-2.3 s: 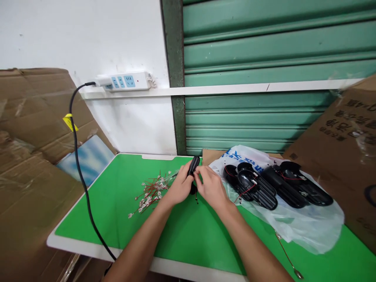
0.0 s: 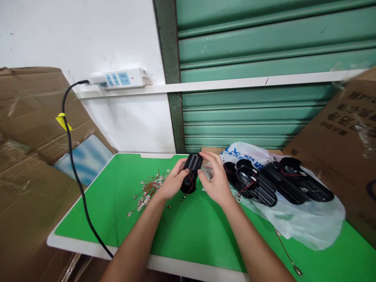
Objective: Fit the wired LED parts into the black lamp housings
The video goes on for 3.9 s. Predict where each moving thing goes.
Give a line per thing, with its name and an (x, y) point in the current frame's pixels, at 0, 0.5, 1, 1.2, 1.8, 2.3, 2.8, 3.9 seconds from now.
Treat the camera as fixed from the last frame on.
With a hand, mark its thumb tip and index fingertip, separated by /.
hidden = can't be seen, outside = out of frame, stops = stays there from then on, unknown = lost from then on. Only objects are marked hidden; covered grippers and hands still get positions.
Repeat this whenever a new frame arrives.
left hand: (190, 170)/(193, 160) (191, 174)/(195, 160) (188, 171)/(188, 167) (188, 169)/(190, 171) (191, 168)/(191, 171) (188, 169)/(188, 173) (187, 175)/(185, 178) (186, 173)/(185, 179)
right hand: (198, 171)/(197, 155) (194, 173)/(192, 175) (194, 169)/(193, 171) (195, 169)/(194, 171) (196, 169)/(194, 173) (195, 173)/(192, 171) (189, 178)/(189, 178) (188, 177)/(187, 180)

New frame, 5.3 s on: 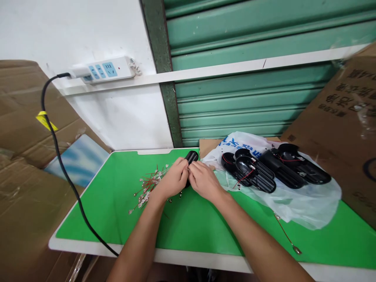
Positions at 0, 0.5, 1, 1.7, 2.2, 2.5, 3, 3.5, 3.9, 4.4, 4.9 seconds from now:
left hand: (188, 166)/(187, 174) (186, 163)/(186, 169) (181, 156)/(181, 150) (184, 161)/(189, 151) (186, 164)/(191, 152) (186, 165)/(191, 152) (187, 165)/(190, 152) (188, 167)/(190, 152) (186, 167)/(190, 150) (189, 169)/(193, 153) (191, 166)/(196, 156)
right hand: (190, 170)/(188, 174) (189, 171)/(185, 165) (191, 164)/(186, 163) (193, 164)/(194, 155) (194, 163)/(196, 157) (194, 163)/(195, 161) (194, 163)/(193, 164) (194, 164)/(190, 163) (192, 163)/(191, 165) (194, 165)/(193, 168) (197, 162)/(197, 144)

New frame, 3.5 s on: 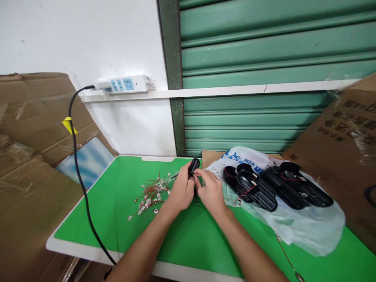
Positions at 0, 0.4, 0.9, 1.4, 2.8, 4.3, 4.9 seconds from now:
black lamp housing: (193, 175) (192, 173) (194, 174) (196, 177) (196, 179) (154, 163) (185, 178)
left hand: (191, 177)/(193, 162) (189, 177)/(193, 161) (191, 179)/(196, 164) (193, 177)/(198, 167) (196, 174)/(199, 166) (147, 161)/(157, 151) (177, 164)/(191, 166)
right hand: (197, 175)/(192, 173) (195, 174)/(193, 176) (196, 175)/(195, 178) (199, 173)/(200, 155) (197, 177)/(198, 155) (179, 195)/(177, 197) (199, 169)/(199, 162)

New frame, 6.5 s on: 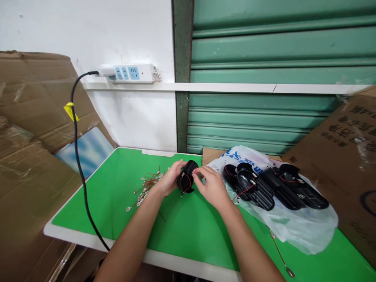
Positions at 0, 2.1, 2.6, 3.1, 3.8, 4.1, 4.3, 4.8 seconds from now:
black lamp housing: (188, 177) (170, 168) stops
red wire with metal tab: (196, 174) (205, 167) (204, 168) (205, 167) (201, 169) (200, 169) (198, 169) (203, 175)
right hand: (195, 174)/(193, 176) (201, 168)/(202, 169) (200, 168)/(202, 170) (201, 167)/(202, 168) (198, 169)/(199, 171) (197, 170)/(197, 173) (194, 170)/(196, 175) (196, 173)/(199, 183)

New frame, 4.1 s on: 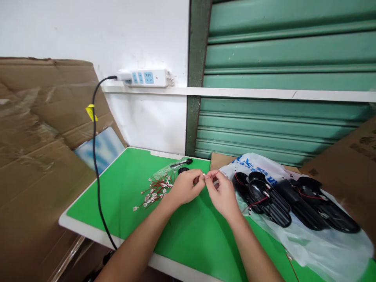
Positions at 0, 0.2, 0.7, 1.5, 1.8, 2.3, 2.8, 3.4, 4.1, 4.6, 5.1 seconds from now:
black lamp housing: (183, 172) (183, 172) (183, 172) (183, 172) (183, 172) (183, 172) (183, 172) (183, 172) (179, 187) (187, 176) (202, 165)
red wire with metal tab: (209, 175) (207, 175) (211, 181) (212, 181) (211, 183) (212, 183) (212, 181) (210, 177) (200, 184) (217, 172) (224, 169)
left hand: (203, 178)/(198, 185) (203, 178)/(198, 184) (203, 184)/(197, 187) (202, 180)/(198, 187) (203, 184)/(199, 187) (204, 183)/(197, 186) (205, 183)/(199, 188) (188, 166)/(187, 172) (187, 175)/(182, 168) (188, 164)/(183, 156) (193, 166)/(186, 163)
right hand: (205, 176)/(206, 179) (203, 175)/(204, 181) (204, 179)/(207, 189) (204, 178)/(208, 188) (204, 179)/(208, 188) (203, 178)/(207, 188) (204, 178)/(207, 188) (205, 175)/(207, 185) (195, 182)/(196, 182) (211, 168)/(213, 174) (221, 167)/(222, 171)

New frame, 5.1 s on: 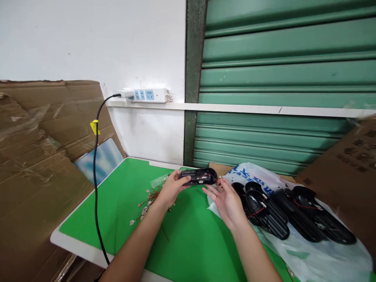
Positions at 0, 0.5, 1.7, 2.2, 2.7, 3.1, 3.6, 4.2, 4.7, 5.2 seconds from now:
black lamp housing: (198, 177) (195, 181) (195, 176) (198, 195) (198, 188) stops
red wire with metal tab: (220, 179) (229, 176) (205, 185) (207, 187) (203, 193) stops
left hand: (191, 177)/(184, 174) (198, 188)/(195, 178) (196, 184)/(196, 172) (199, 187)/(206, 185) (198, 183)/(201, 176) (200, 185)/(203, 177) (201, 186)/(204, 177) (200, 183)/(202, 175) (202, 186)/(203, 177) (202, 195)/(204, 178)
right hand: (217, 178)/(218, 181) (226, 177)/(225, 177) (205, 184)/(206, 185) (206, 187)/(206, 187) (207, 190)/(205, 192) (208, 190)/(205, 193) (208, 190)/(205, 192) (208, 188)/(206, 192) (208, 190)/(206, 194) (207, 189)/(209, 170)

